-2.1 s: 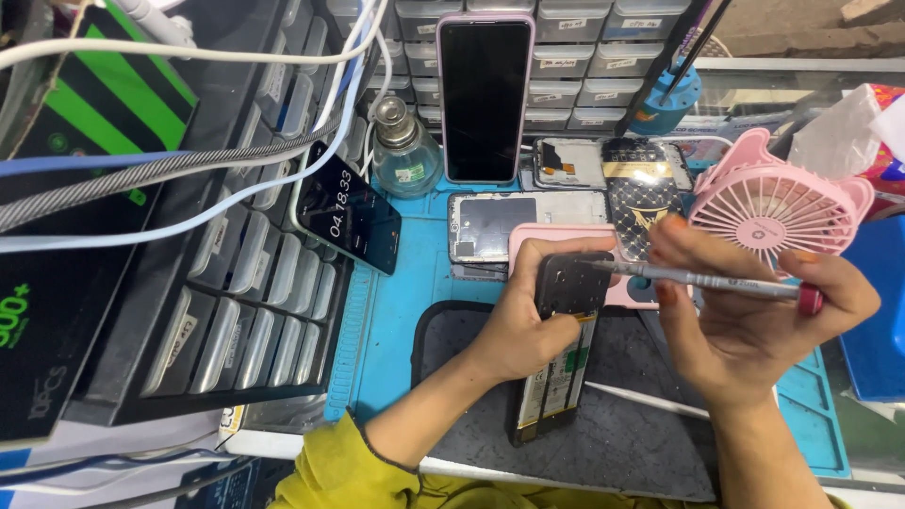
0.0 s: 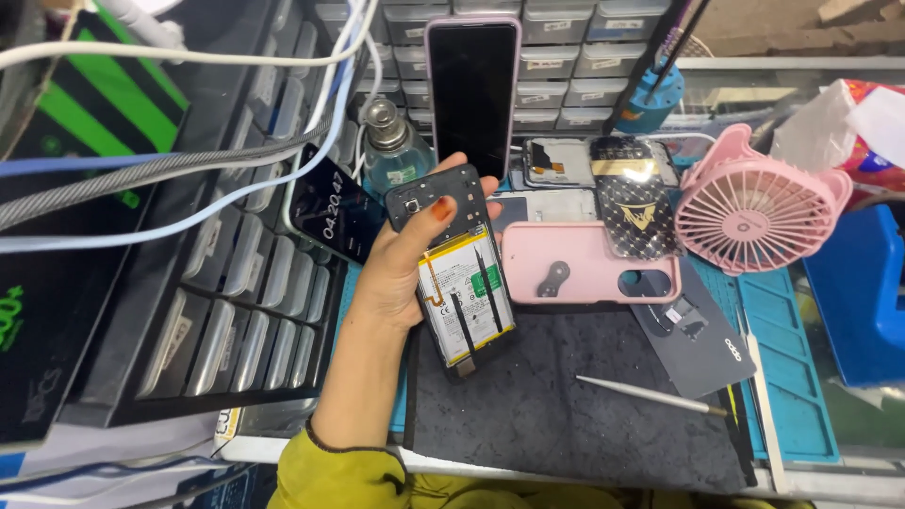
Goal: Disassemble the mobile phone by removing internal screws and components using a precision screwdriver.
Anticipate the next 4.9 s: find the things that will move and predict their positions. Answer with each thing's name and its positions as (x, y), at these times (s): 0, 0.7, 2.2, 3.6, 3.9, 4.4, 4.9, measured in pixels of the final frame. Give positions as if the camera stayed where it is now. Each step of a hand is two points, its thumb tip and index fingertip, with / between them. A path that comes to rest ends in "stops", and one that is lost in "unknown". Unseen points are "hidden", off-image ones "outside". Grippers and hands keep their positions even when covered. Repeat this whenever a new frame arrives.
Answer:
opened black phone with exposed battery: (452, 271) (462, 267) (534, 282) (549, 289) (553, 293) stops
silver precision screwdriver with red cap: hidden (572, 250) (669, 210) (607, 268) (598, 279) (588, 281) (686, 294)
left hand: (450, 203)/(462, 161) (479, 200)/(475, 164) (541, 258)/(538, 216) (539, 241)/(551, 242) (548, 249)/(560, 251) (554, 254)/(566, 257) (544, 259)/(559, 252)
right hand: (733, 473)/(768, 456) (567, 247)/(604, 243) (663, 217)/(715, 207) (592, 255)/(595, 236) (574, 251)/(568, 248) (571, 259)/(584, 263) (685, 242)/(677, 218)

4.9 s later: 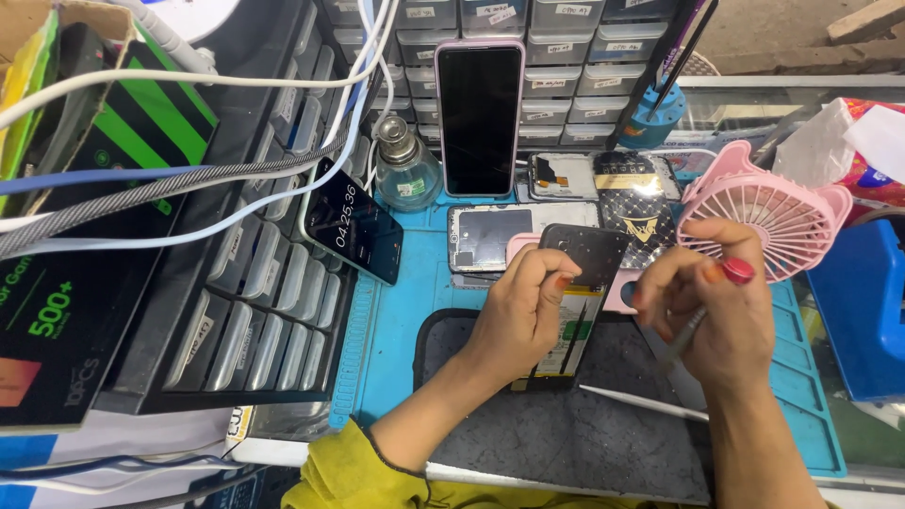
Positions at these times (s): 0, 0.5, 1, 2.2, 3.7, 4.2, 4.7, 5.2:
silver precision screwdriver with red cap: (703, 314) (704, 264) (698, 282) (662, 324) (654, 297) (655, 294) (652, 294) (667, 289)
left hand: (558, 277)/(573, 270) (564, 278)/(572, 266) (564, 278)/(573, 265) (568, 295)/(539, 214) (565, 300)/(553, 215) (565, 301)/(553, 217) (563, 298)/(550, 217) (586, 325)/(561, 212)
right hand: (701, 262)/(693, 238) (727, 259)/(719, 261) (717, 266)/(784, 284) (661, 326)/(723, 344) (637, 304)/(717, 305) (641, 305)/(716, 300) (632, 308)/(714, 296) (640, 291)/(733, 281)

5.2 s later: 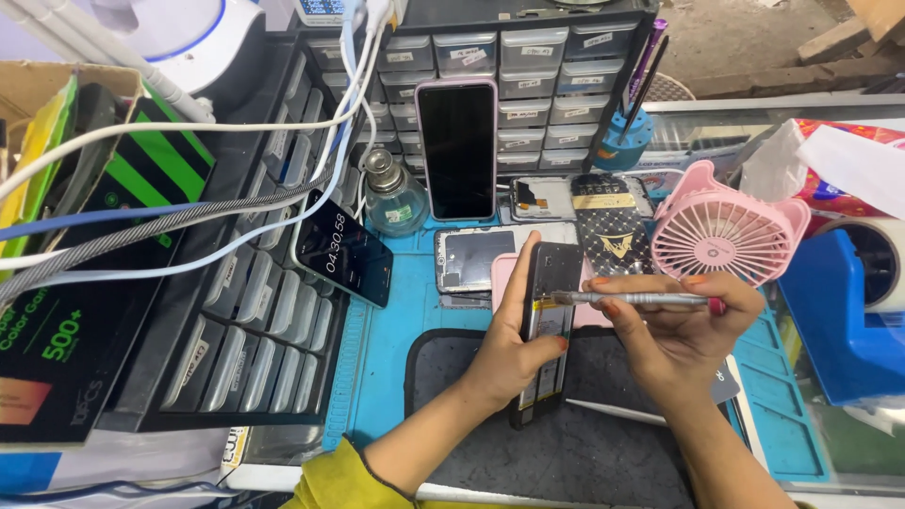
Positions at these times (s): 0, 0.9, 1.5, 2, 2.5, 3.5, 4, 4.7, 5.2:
opened black phone with exposed battery: (546, 329) (439, 274) (489, 306) (526, 331) (526, 323) (541, 328) (545, 330) (544, 330) (535, 328)
silver precision screwdriver with red cap: (632, 298) (565, 288) (626, 261) (622, 265) (618, 267) (616, 262) (615, 262) (628, 279) (631, 273)
left hand: (566, 337)/(537, 232) (450, 282)/(401, 174) (488, 291)/(506, 232) (532, 271)/(546, 270) (530, 275)/(540, 275) (556, 301)/(568, 299) (565, 304)/(575, 303) (561, 304)/(572, 303) (547, 291)/(562, 291)
right hand: (610, 301)/(687, 289) (572, 291)/(594, 295) (647, 256)/(679, 250) (646, 257)/(675, 248) (641, 258)/(673, 249) (626, 267)/(677, 259) (625, 269)/(676, 260) (628, 288)/(691, 289) (635, 265)/(673, 239)

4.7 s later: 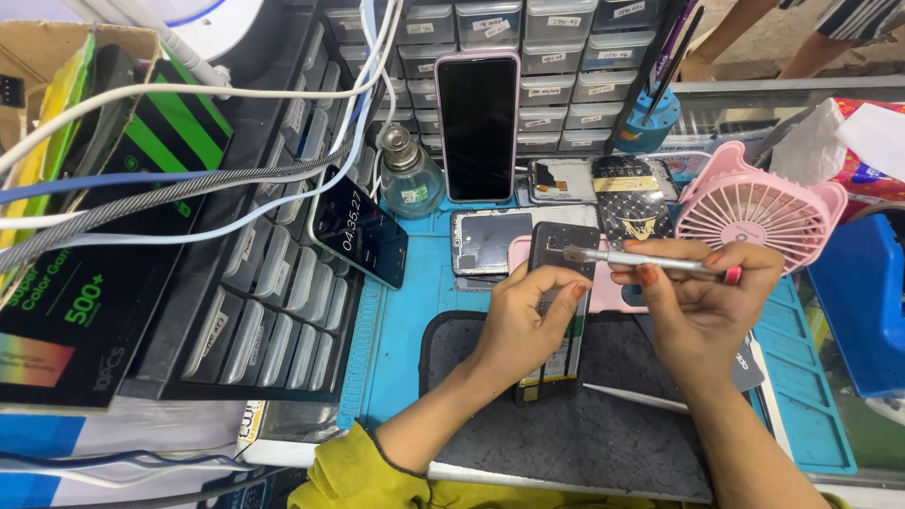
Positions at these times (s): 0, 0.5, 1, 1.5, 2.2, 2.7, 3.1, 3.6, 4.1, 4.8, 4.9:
silver precision screwdriver with red cap: (648, 260) (648, 256) (672, 251) (663, 276) (669, 278) (659, 276) (660, 274) (658, 266) (675, 222) (644, 239) (646, 239)
left hand: (577, 286)/(588, 285) (563, 273)/(577, 274) (565, 271)/(576, 269) (562, 269)/(573, 267) (560, 270)/(570, 270) (577, 287)/(589, 286) (586, 297)/(598, 295) (591, 301)/(599, 295) (571, 272)/(581, 274) (564, 266)/(569, 264) (565, 266)/(568, 265)
right hand: (647, 269)/(714, 270) (653, 249)/(693, 223) (673, 248)/(730, 247) (653, 280)/(729, 284) (657, 278)/(738, 282) (661, 282)/(727, 302) (665, 282)/(726, 300) (654, 277)/(722, 275) (683, 205)/(735, 187) (646, 220)/(699, 204) (648, 220)/(704, 206)

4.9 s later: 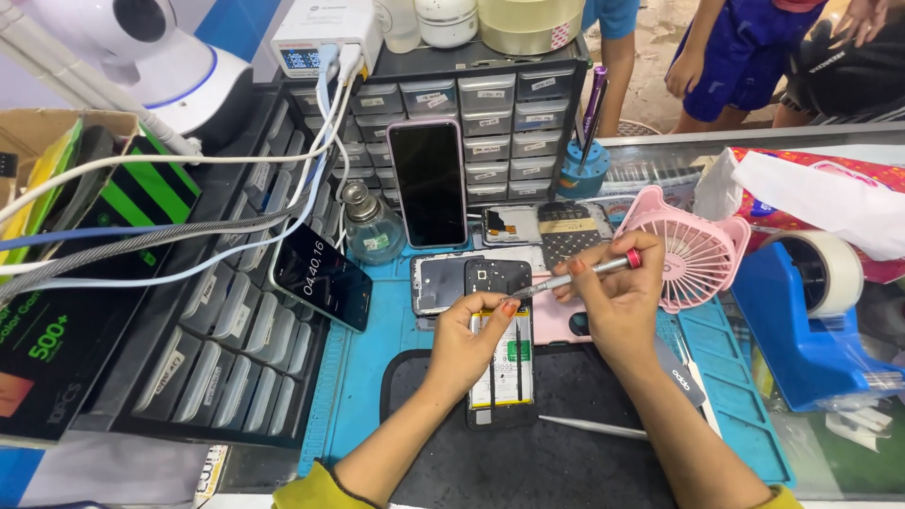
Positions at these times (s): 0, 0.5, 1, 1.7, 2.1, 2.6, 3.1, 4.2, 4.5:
silver precision screwdriver with red cap: (575, 276) (578, 275) (583, 272) (581, 278) (580, 282) (580, 283) (606, 270) (575, 256) (572, 263)
left hand: (513, 304)/(517, 303) (510, 304)/(516, 303) (506, 295)/(512, 290) (501, 294)/(513, 297) (498, 293)/(509, 295) (499, 294)/(509, 297) (505, 299)/(517, 299) (525, 324)/(537, 331) (526, 327)/(538, 332)
right hand: (575, 260)/(617, 246) (571, 273)/(618, 237) (584, 263)/(623, 229) (578, 272)/(628, 258) (575, 277)/(624, 266) (577, 277)/(627, 271) (603, 259)/(659, 265) (592, 261)/(631, 238) (583, 267)/(618, 241)

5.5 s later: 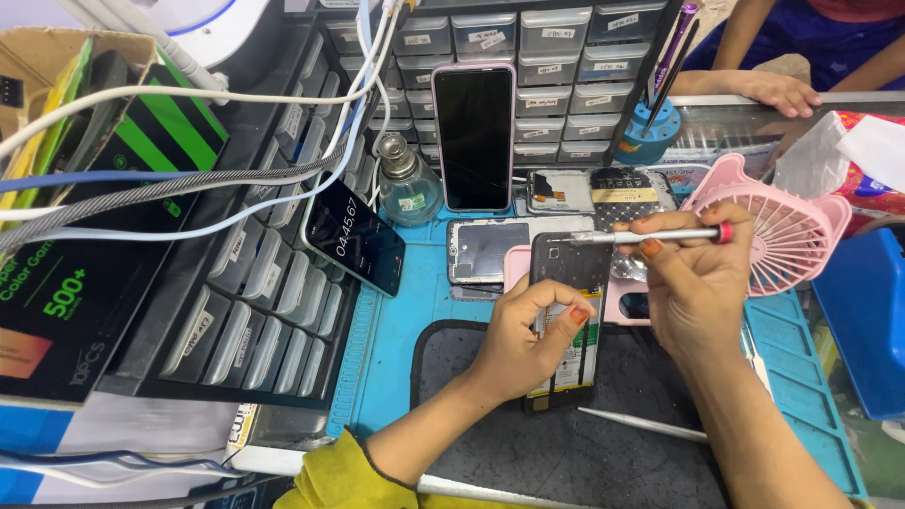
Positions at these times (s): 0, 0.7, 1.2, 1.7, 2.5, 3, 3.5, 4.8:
opened black phone with exposed battery: (566, 322) (577, 329) (579, 330) (581, 329) (582, 330) (588, 331) (588, 332) (554, 315)
silver precision screwdriver with red cap: (641, 238) (690, 276) (687, 274) (701, 276) (700, 296) (718, 291) (704, 302) (703, 275)
left hand: (580, 307)/(591, 314) (598, 324)/(602, 317) (597, 323)/(602, 317) (602, 329)/(606, 318) (606, 336)/(611, 329) (612, 345)/(617, 337) (612, 345)/(615, 338) (565, 291)/(576, 298)
right hand: (651, 244)/(707, 221) (672, 269)/(761, 274) (672, 273)/(760, 285) (678, 283)/(779, 280) (673, 286)/(772, 311) (697, 280)/(814, 305) (675, 290)/(793, 321) (669, 270)/(776, 267)

